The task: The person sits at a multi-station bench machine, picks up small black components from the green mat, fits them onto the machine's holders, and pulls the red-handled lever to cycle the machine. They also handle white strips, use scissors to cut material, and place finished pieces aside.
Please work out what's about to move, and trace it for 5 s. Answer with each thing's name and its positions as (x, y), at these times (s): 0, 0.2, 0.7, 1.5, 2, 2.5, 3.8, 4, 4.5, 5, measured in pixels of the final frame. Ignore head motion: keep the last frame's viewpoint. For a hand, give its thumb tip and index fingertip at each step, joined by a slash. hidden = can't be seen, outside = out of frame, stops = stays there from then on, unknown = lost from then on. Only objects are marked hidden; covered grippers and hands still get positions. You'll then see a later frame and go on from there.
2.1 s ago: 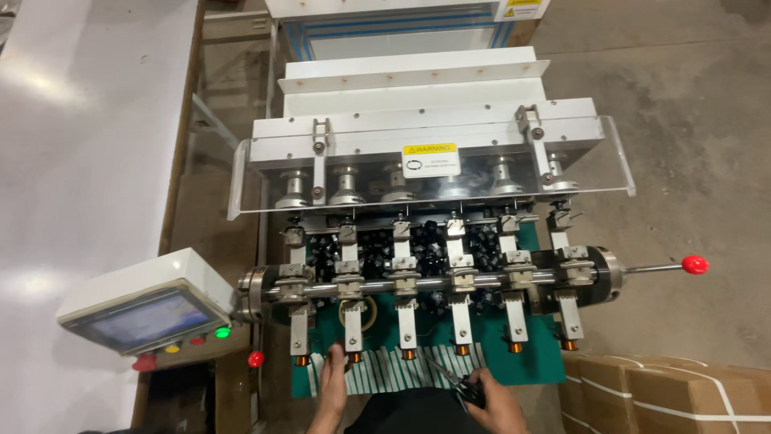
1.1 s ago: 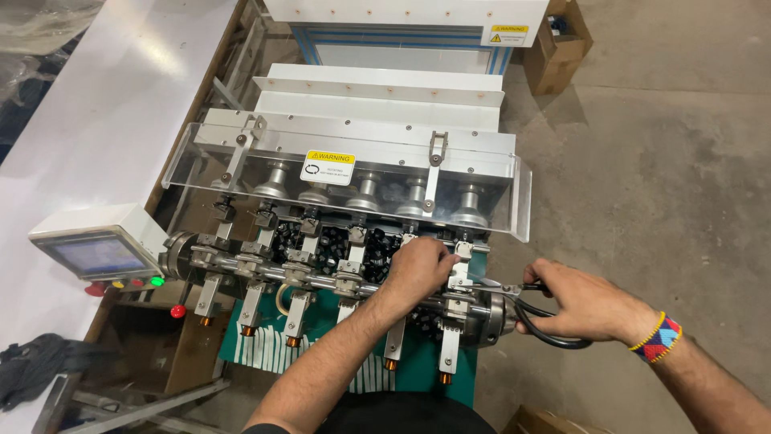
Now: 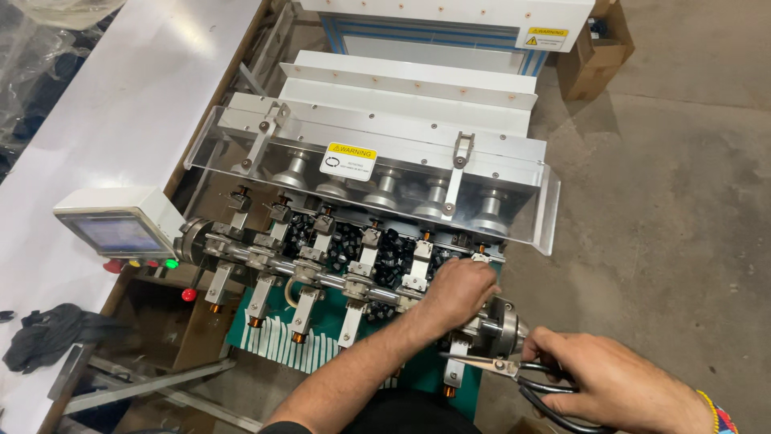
black-handled scissors: (512, 370) (493, 316) (453, 310) (466, 366) (419, 303) (391, 321) (352, 323) (342, 319) (291, 258) (291, 322)
left hand: (495, 288)/(484, 285) (443, 262)/(431, 264) (418, 259)/(409, 262) (437, 261)/(435, 262) (377, 239)/(374, 239) (369, 240)/(366, 238) (339, 238)/(337, 234) (339, 239)/(337, 238) (274, 216)/(271, 218) (295, 231)/(294, 230)
right hand: (545, 395)/(529, 355) (494, 353)/(507, 306) (464, 332)/(467, 291) (485, 392)/(479, 351) (427, 333)/(439, 289) (400, 344)/(399, 305) (367, 346)/(359, 308) (358, 340)/(354, 300) (298, 274)/(309, 248) (301, 334)/(306, 305)

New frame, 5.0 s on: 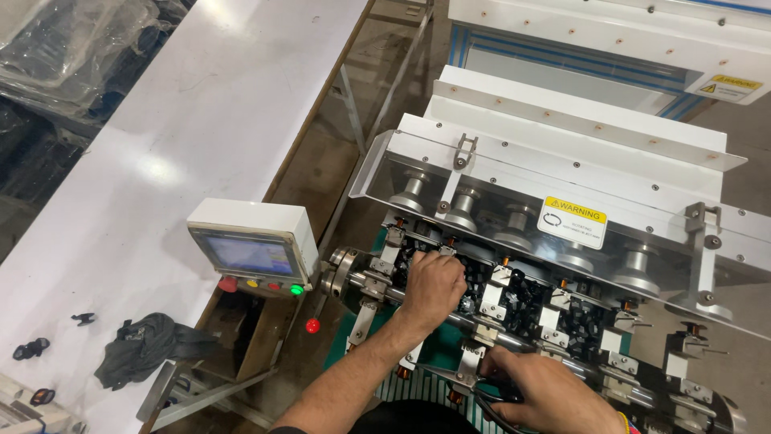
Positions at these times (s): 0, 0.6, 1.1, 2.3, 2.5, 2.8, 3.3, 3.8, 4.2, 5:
black-handled scissors: (472, 388) (405, 287) hidden hidden hidden hidden hidden hidden hidden hidden
left hand: (460, 276)/(457, 274) (386, 241)/(377, 243) (404, 252)/(403, 253) (692, 370)/(730, 352) (687, 345)/(699, 342) (675, 338)/(679, 339) outside outside outside outside/(469, 425)
right hand: (494, 408)/(484, 369) (416, 308)/(423, 276) (475, 403)/(473, 375) outside outside outside outside outside outside outside

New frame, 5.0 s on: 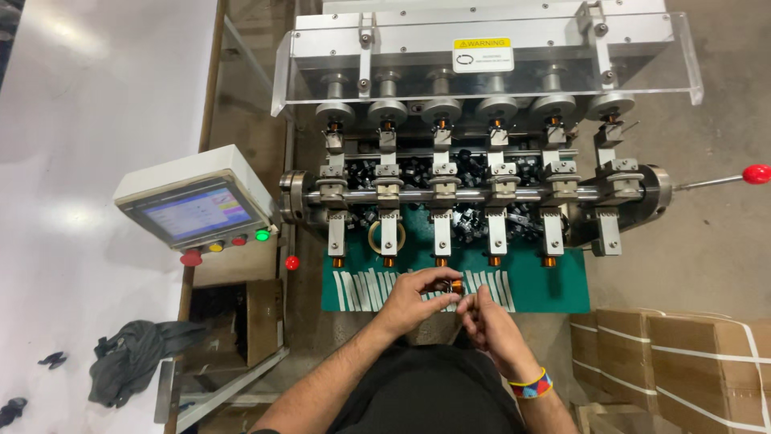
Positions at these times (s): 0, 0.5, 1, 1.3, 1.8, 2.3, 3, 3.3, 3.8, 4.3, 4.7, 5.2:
copper coil on black bobbin: (452, 286) (464, 296) (481, 293) (466, 305) (478, 295) (443, 296) (419, 296) (446, 291) (493, 300) (523, 303) (546, 289) hidden
white tape strip: (508, 291) (508, 291) (508, 291) (505, 288) (481, 316) (458, 310) (435, 311) (455, 299) (492, 298) (521, 301) (543, 290) hidden
left hand: (453, 299)/(456, 273) (462, 308)/(461, 290) (480, 304)/(470, 284) (468, 312)/(457, 293) (478, 308)/(470, 271) (451, 306)/(451, 282) (424, 303)/(425, 280) (440, 299)/(445, 283) (487, 311)/(492, 280) (529, 311)/(513, 280) (538, 264)/(561, 242) (525, 301)/(517, 294)
right hand: (481, 295)/(465, 317) (482, 306)/(480, 305) (495, 307)/(492, 299) (502, 275)/(498, 263) (491, 306)/(484, 288) (465, 337)/(461, 342) (441, 318)/(443, 319) (470, 309)/(472, 307) (516, 294)/(509, 288) (544, 323)/(536, 296) (544, 288)/(540, 280) (550, 270)/(535, 262)

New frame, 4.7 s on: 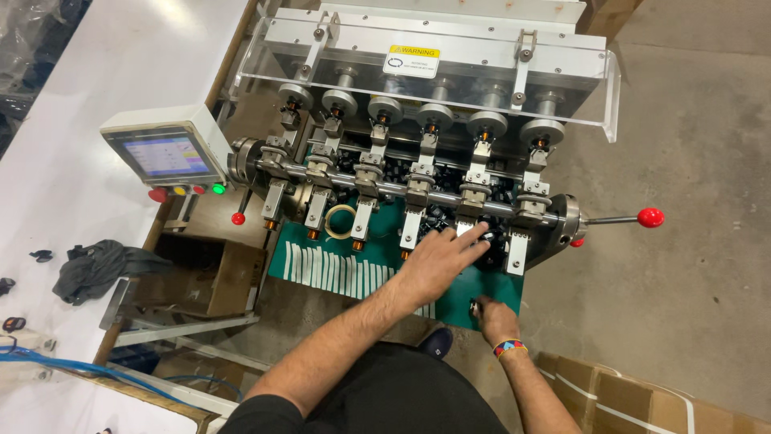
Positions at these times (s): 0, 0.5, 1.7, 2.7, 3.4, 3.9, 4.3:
copper coil on black bobbin: (476, 307) hidden (470, 291) stops
copper coil on black bobbin: (455, 269) (455, 269) (363, 266) (405, 286) (371, 286) (355, 277) (363, 276)
white tape strip: (475, 309) hidden (469, 293) stops
white tape strip: (432, 307) (432, 307) (432, 307) (432, 307) (431, 298) (356, 304) (373, 296)
left hand: (443, 269)/(467, 253) (426, 302)/(424, 295) (362, 281)/(373, 262) (405, 299)/(413, 279) (370, 295)/(375, 275) (357, 292)/(362, 258) (367, 291)/(377, 270)
right hand: (473, 306)/(473, 297) (472, 285)/(465, 277) (379, 289)/(360, 291) (416, 301)/(417, 305) (427, 278)/(433, 270) (365, 299)/(367, 284) (376, 315)/(376, 312)

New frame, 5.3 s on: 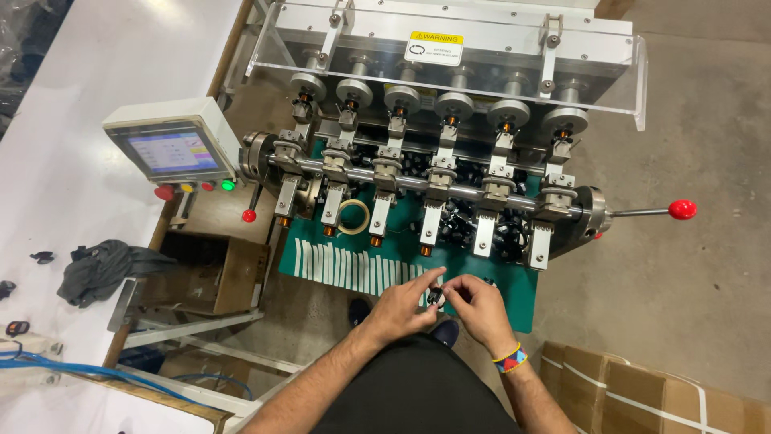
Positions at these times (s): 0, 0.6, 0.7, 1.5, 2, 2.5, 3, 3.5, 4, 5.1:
copper coil on black bobbin: (435, 295) (489, 315) (494, 305) (491, 289) stops
copper coil on black bobbin: (426, 251) (424, 244) (429, 235) (427, 271) (414, 284) (428, 299) (408, 278) (377, 281) (406, 288) (429, 301)
white tape strip: (440, 299) (487, 318) (493, 304) (492, 290) stops
white tape strip: (438, 288) (438, 288) (438, 288) (438, 288) (438, 288) (438, 288) (438, 288) (423, 287) (406, 312) (435, 305)
left hand: (433, 309)/(440, 268) (440, 249)/(430, 234) (440, 243)/(436, 233) (402, 287)/(406, 274) (405, 292)/(417, 271) (429, 307)/(437, 287) (410, 289)/(411, 271) (381, 291)/(382, 269) (400, 299)/(414, 275) (428, 314)/(434, 279)
right hand: (447, 289)/(445, 286) (483, 309)/(487, 306) (488, 301)/(495, 296) (435, 268)/(421, 283) (431, 279)/(417, 304) (447, 298)/(444, 301) (424, 308)/(430, 298) (418, 283)/(419, 282) (412, 291)/(419, 272) (441, 297)/(441, 291)

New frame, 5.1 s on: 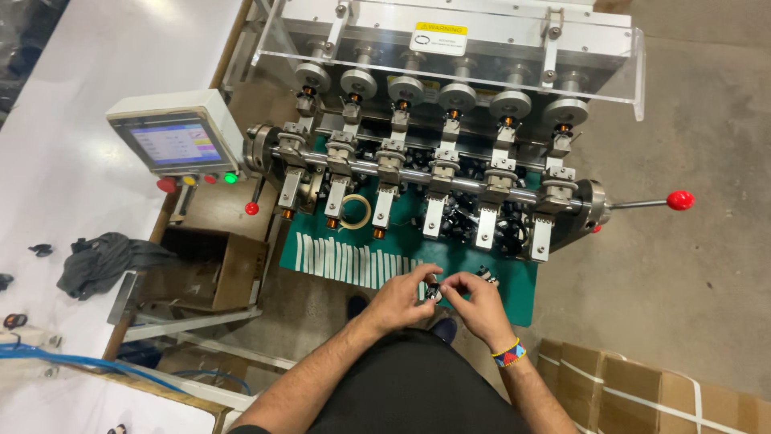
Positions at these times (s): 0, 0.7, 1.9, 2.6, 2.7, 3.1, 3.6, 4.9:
copper coil on black bobbin: (431, 292) (474, 277) stops
copper coil on black bobbin: (378, 233) (381, 217) (419, 272) (428, 283) (428, 268) (413, 264) (382, 260) (406, 266)
white tape strip: (437, 295) (480, 275) (468, 277) stops
left hand: (431, 305)/(436, 270) (392, 228)/(388, 219) (404, 281)/(416, 261) (427, 292)/(431, 274) (424, 281)/(428, 265) (410, 280)/(416, 262) (383, 271)/(387, 253) (408, 276)/(415, 260)
right hand: (443, 288)/(443, 282) (461, 280)/(470, 273) (431, 262)/(416, 284) (451, 290)/(449, 296) (442, 304)/(438, 310) (415, 287)/(413, 296) (419, 281)/(425, 270) (429, 300)/(428, 301)

